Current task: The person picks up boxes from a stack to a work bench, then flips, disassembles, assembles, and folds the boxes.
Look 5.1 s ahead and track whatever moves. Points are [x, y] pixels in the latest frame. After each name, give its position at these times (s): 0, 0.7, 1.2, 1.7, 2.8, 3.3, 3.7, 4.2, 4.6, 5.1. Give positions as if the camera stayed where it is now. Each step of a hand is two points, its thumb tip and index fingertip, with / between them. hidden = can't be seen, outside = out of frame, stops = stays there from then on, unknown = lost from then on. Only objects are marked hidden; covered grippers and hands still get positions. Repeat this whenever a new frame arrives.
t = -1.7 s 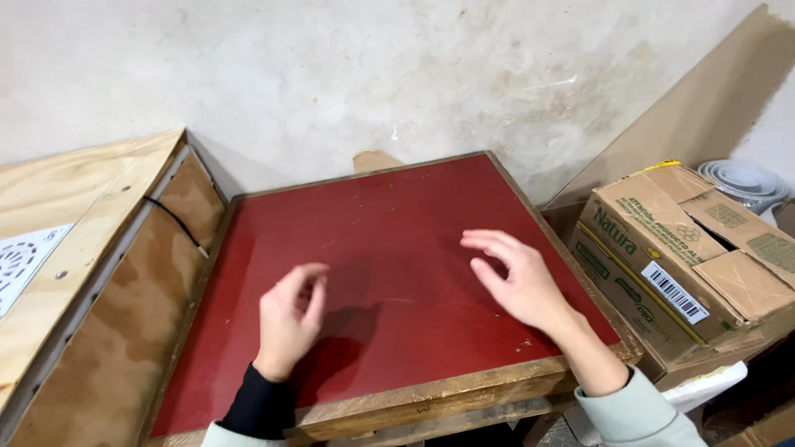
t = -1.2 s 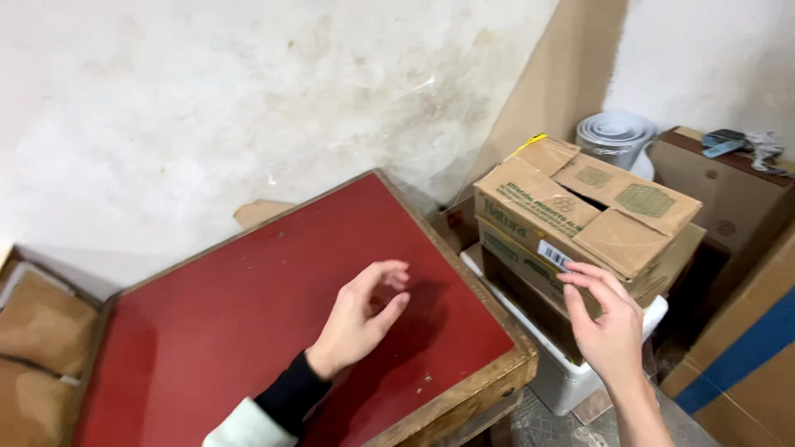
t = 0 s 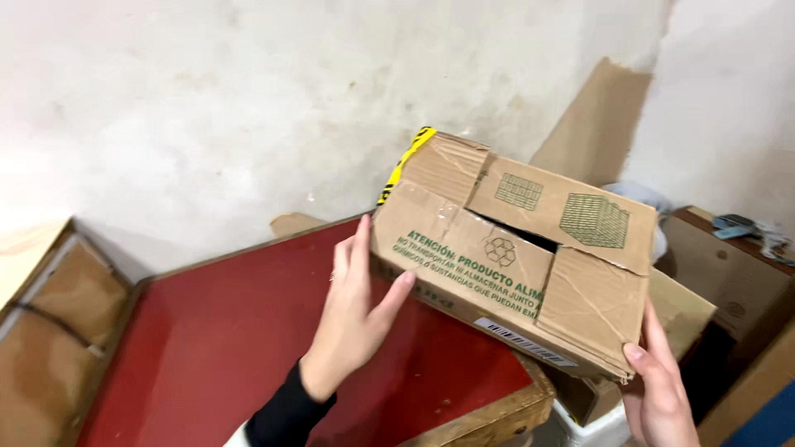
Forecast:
Natura cardboard box: [515, 248] [296, 365] [308, 353] [310, 338] [248, 340] [264, 332] [250, 356] [269, 338] [289, 333] [279, 342]
left hand: [408, 277]/[362, 217] [189, 408]/[176, 356] [239, 393]/[203, 356] [232, 439]/[169, 407] [237, 441]/[215, 412] [266, 410]/[274, 386] outside outside outside outside/[186, 433]
right hand: [628, 344]/[636, 289] [384, 336]/[370, 267] [374, 291]/[366, 261] [371, 199]/[402, 224] [322, 362]/[309, 292] [293, 356]/[223, 315] [301, 374]/[240, 293] [361, 339]/[391, 273] [373, 318]/[388, 266] [433, 317]/[453, 257]

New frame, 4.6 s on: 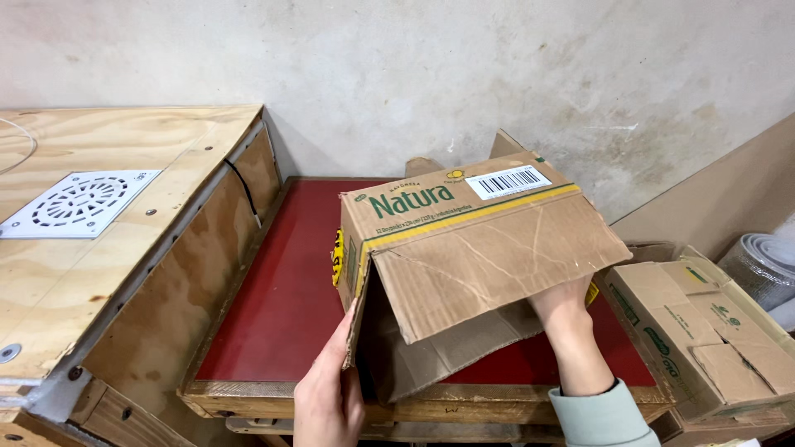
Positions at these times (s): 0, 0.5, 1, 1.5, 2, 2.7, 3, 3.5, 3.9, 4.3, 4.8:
Natura cardboard box: [466, 255] [445, 261] [437, 283] [431, 276] [537, 239] stops
Cada Día mayonnaise cardboard box: [696, 329] [696, 329] [696, 329] [696, 329] [723, 332] [760, 340] [759, 310] [589, 244] [451, 277] [454, 277] [458, 253]
left hand: [344, 366]/[356, 308] [307, 353]/[361, 303] [333, 357]/[376, 326] [445, 399]/[467, 359] [652, 300]/[660, 284] [697, 293]/[678, 259] [701, 261]/[700, 219] [476, 285]/[449, 223] [341, 302]/[318, 259] [391, 267]/[382, 247] [374, 320]/[291, 283]
right hand: [534, 269]/[558, 228] [590, 289]/[630, 239] [582, 344]/[595, 310] [726, 358]/[754, 357] [746, 389]/[784, 415] [779, 415]/outside outside/[792, 371] [757, 342]/[718, 278] [574, 272]/[558, 249] [519, 255]/[504, 214] [565, 221]/[547, 237]

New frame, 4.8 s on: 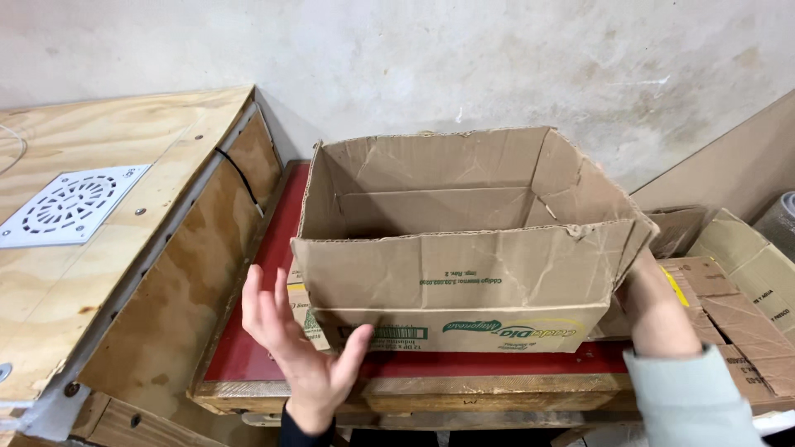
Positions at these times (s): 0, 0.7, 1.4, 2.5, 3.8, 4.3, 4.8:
Cada Día mayonnaise cardboard box: [460, 242] [454, 206] [445, 203] [454, 232] [448, 237] stops
cardboard box with yellow Acindar tape: [720, 325] [720, 325] [720, 325] hidden [730, 328] outside [787, 349]
left hand: [367, 324]/[267, 293] [342, 289]/[294, 238] [407, 293]/[400, 263] [281, 339]/[298, 269] [613, 403]/[635, 388] [707, 324]/[735, 295] [715, 327]/[726, 283]
right hand: [580, 197]/[560, 215] [572, 268]/[625, 195] [447, 246]/[455, 174] [527, 246]/[467, 206] [711, 371]/[788, 403] [758, 443]/outside outside

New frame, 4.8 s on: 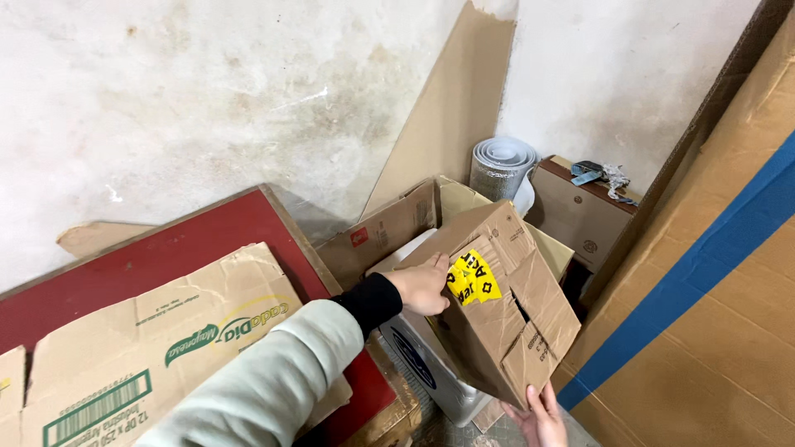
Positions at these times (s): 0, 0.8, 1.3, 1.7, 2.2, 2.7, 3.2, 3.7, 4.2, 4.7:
cardboard box with yellow Acindar tape: [491, 304] [158, 354] outside outside outside outside [5, 417] outside outside outside
left hand: [450, 303]/[448, 255] outside outside outside outside outside outside outside outside outside
right hand: [529, 387]/[537, 369] [451, 339]/[437, 281] [269, 308]/[253, 277] [164, 284]/[129, 224] [103, 177]/[145, 188] [67, 87]/[95, 91] [274, 293]/[247, 292] [116, 314]/[163, 180] outside outside

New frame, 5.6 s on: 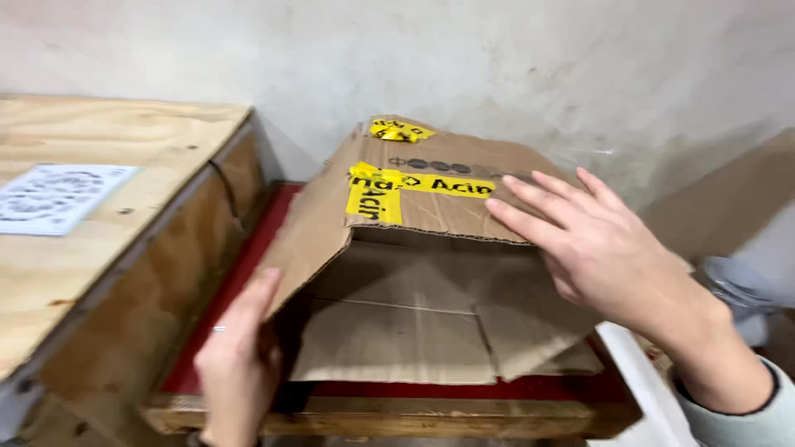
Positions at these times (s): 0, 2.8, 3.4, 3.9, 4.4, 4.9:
cardboard box with yellow Acindar tape: [435, 248] [414, 280] [414, 292] [416, 289] [418, 302] [416, 301]
right hand: [566, 252]/[499, 205] [493, 361]/[494, 321] [552, 350]/[567, 315] [579, 330]/[588, 302] [579, 352]/[583, 313] [574, 349]/[580, 312]

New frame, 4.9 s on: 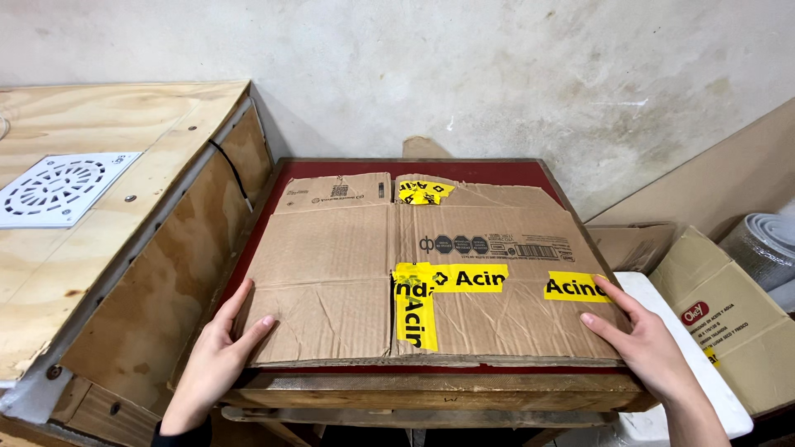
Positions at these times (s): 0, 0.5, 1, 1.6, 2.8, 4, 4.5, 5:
cardboard box with yellow Acindar tape: [416, 271] [415, 268] [416, 268] [410, 271] [410, 271] [399, 226] [417, 170] [446, 209]
left hand: [270, 319]/[250, 278] [269, 319]/[253, 278] [269, 318]/[256, 281] [166, 267]/[244, 216] [280, 296]/[260, 247] [231, 295]/[227, 269] [150, 241]/[115, 165] [229, 248]/[211, 196]
right hand: [586, 316]/[594, 276] [586, 314]/[594, 275] [587, 314]/[593, 276] [693, 260]/[628, 211] [597, 270]/[584, 235] [629, 197]/[603, 167] outside [536, 44]/[544, 56]

